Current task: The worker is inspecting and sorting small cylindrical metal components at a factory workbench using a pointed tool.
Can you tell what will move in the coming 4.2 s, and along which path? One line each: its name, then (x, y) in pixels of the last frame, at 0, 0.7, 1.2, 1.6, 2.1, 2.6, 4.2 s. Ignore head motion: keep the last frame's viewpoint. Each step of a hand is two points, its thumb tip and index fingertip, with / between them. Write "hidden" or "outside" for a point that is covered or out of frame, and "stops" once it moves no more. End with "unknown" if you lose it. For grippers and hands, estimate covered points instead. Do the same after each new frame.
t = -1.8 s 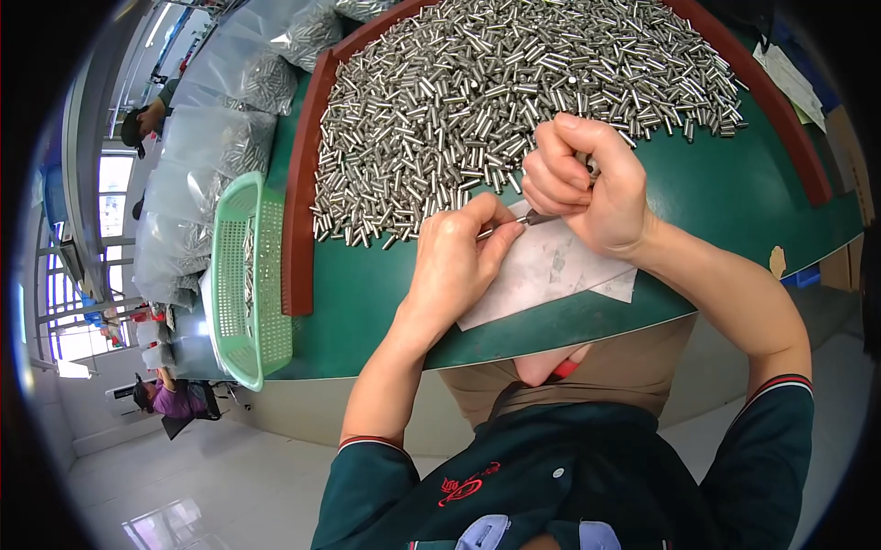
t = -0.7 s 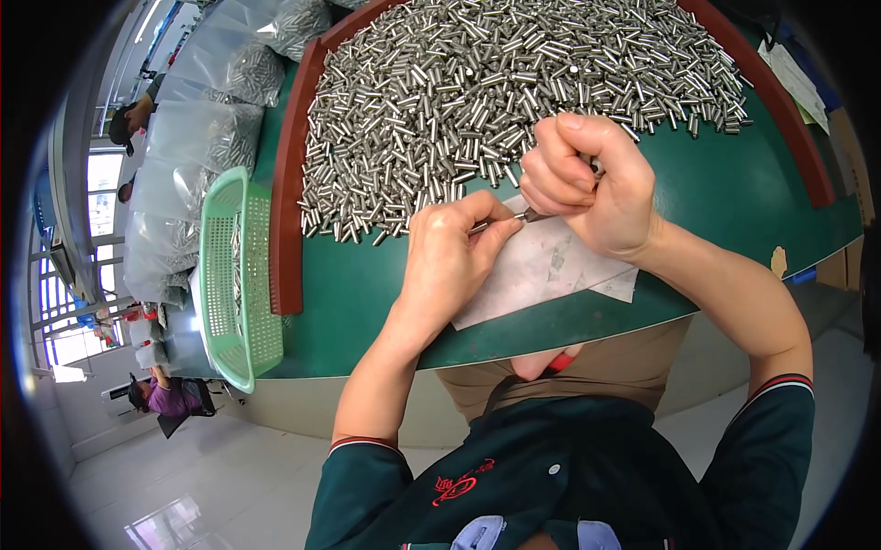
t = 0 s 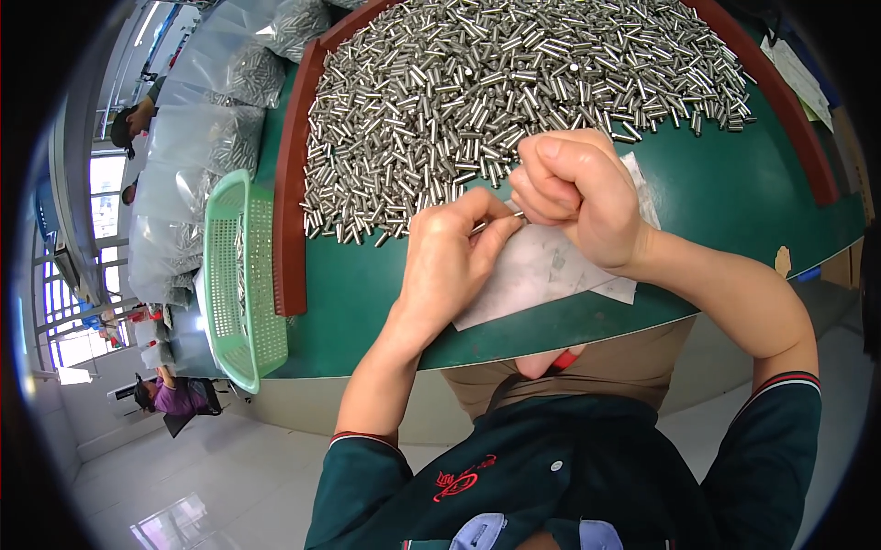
handful of small steel pins: (493, 223) (434, 199) (442, 203) (449, 206) (422, 226) hidden (437, 209)
left hand: (504, 217)/(494, 218) (452, 189)/(442, 202) (457, 191)/(456, 197) (445, 178)/(462, 180) (392, 159)/(418, 194) (466, 185)/(461, 180) (423, 159)/(455, 178)
right hand: (536, 152)/(575, 199) (546, 133)/(585, 187) (547, 133)/(584, 187) (545, 129)/(583, 187) (548, 134)/(584, 184) (545, 126)/(582, 182) (547, 123)/(585, 179)

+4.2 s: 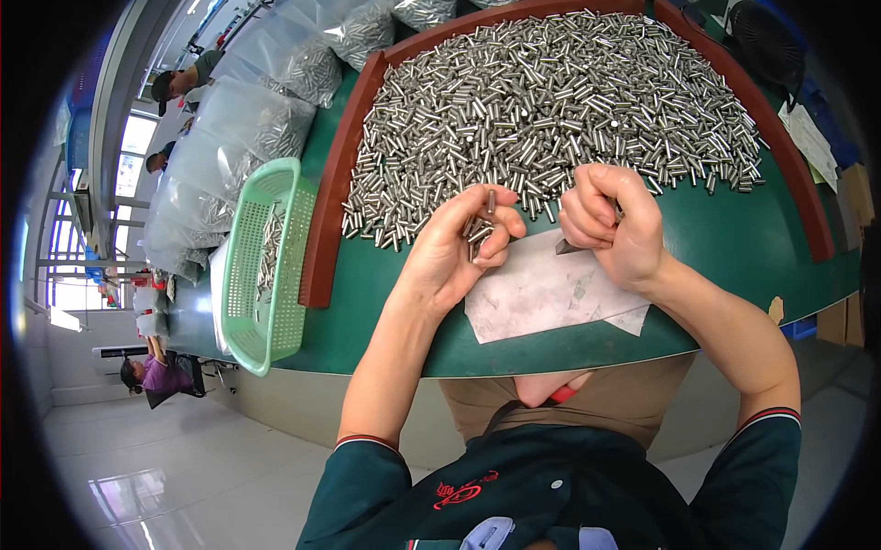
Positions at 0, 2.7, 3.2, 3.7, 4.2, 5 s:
handful of small steel pins: (480, 230) (515, 235) (509, 210) (519, 211) (475, 244) hidden
left hand: (475, 183)/(501, 204) (519, 218)/(509, 212) (499, 205)/(500, 210) (506, 205)/(523, 202) (485, 193)/(514, 197) (372, 203)/(360, 205)

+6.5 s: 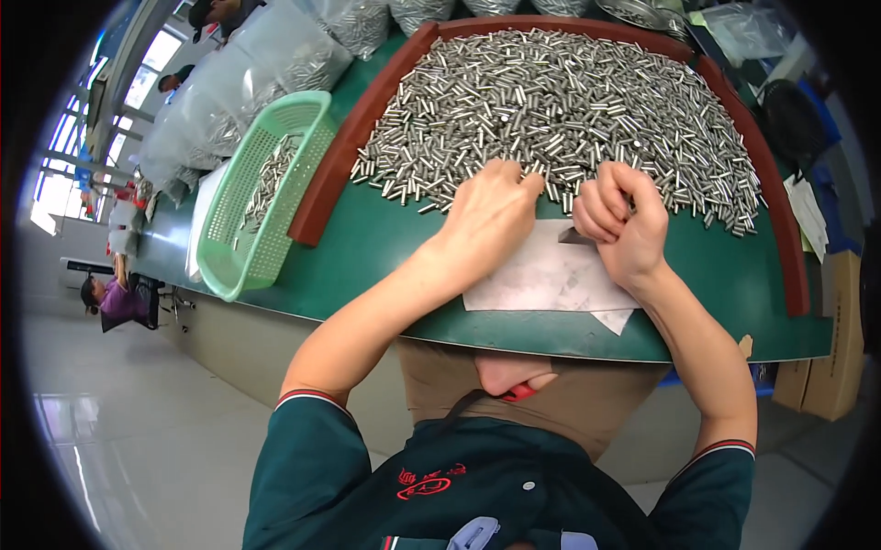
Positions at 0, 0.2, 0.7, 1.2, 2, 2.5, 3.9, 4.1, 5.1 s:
handful of small steel pins: hidden hidden hidden (522, 133) (526, 144) (524, 154) hidden (538, 171) (517, 188)
left hand: (523, 205)/(520, 195) (527, 211)/(523, 201) (531, 201)/(526, 197) (517, 145)/(518, 137) (522, 154)/(525, 143) (513, 145)/(536, 151) (536, 206)/(535, 199) (532, 169)/(536, 170) (518, 160)/(536, 171)
right hand: (611, 167)/(622, 213) (612, 169)/(623, 215) (610, 179)/(620, 228) (559, 196)/(566, 237) (603, 194)/(596, 248) unknown

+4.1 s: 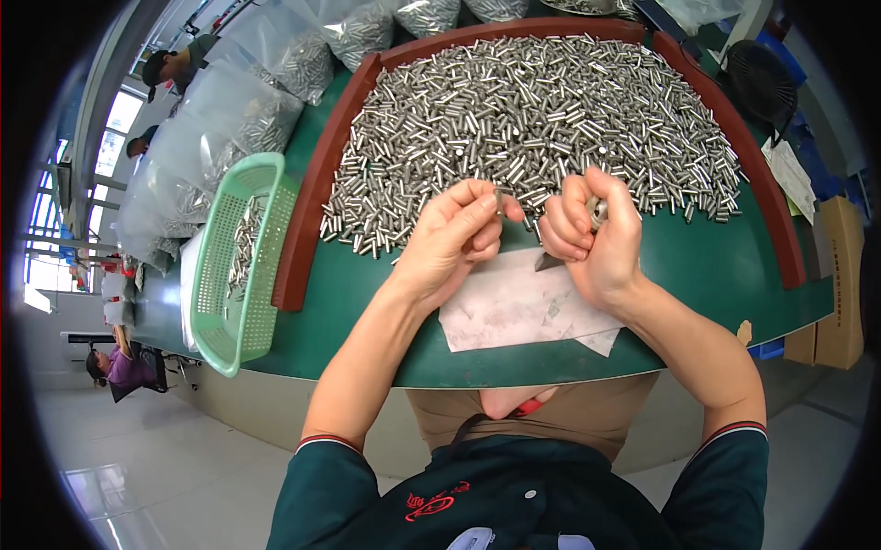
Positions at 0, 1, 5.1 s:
handful of small steel pins: (498, 202) (481, 223) (455, 228)
left hand: (491, 201)/(496, 201) (476, 194)/(497, 200) (463, 195)/(466, 195)

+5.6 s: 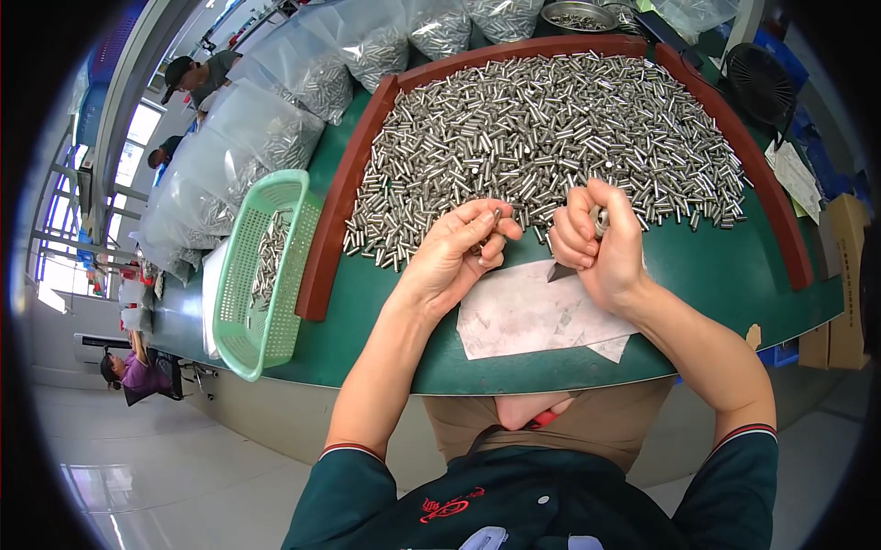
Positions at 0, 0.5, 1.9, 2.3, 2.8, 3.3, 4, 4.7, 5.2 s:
handful of small steel pins: (483, 235) hidden (512, 223) (475, 246) (475, 242) (475, 239) (491, 241) (473, 235) (506, 213)
left hand: (488, 210)/(506, 211) (534, 242)/(527, 235) (504, 219)/(523, 218) (464, 191)/(484, 227) (524, 229)/(515, 220) (504, 228)/(502, 225) (512, 235)/(510, 229) (481, 206)/(490, 205) (496, 216)/(509, 206)

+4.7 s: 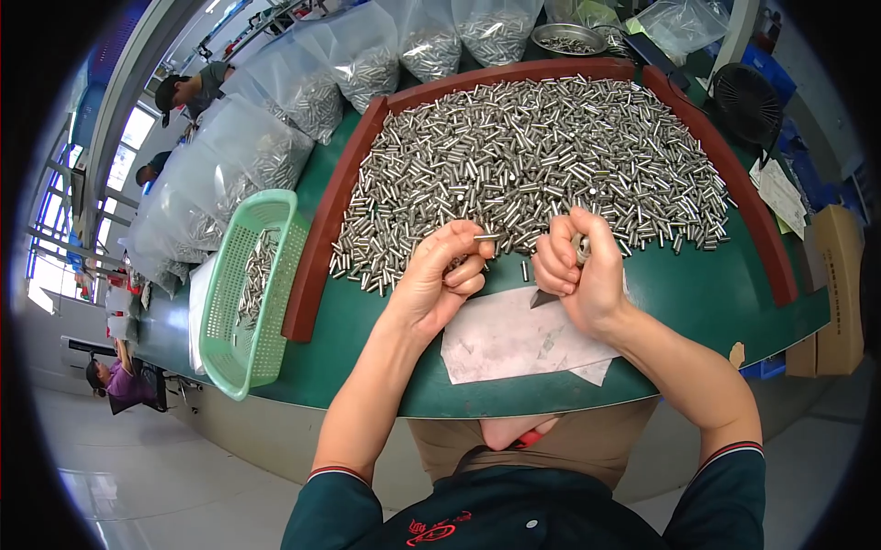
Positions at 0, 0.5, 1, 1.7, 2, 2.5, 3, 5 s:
handful of small steel pins: (458, 261) (491, 240) (461, 271) (467, 262) (487, 248) (465, 272) (465, 264) (468, 273)
left hand: (467, 233)/(475, 232) (481, 242)/(494, 233) (472, 234)/(497, 237) (499, 262)/(499, 262) (480, 239)/(491, 243) (475, 238)/(496, 237) (482, 270)/(472, 257) (474, 240)/(488, 249)

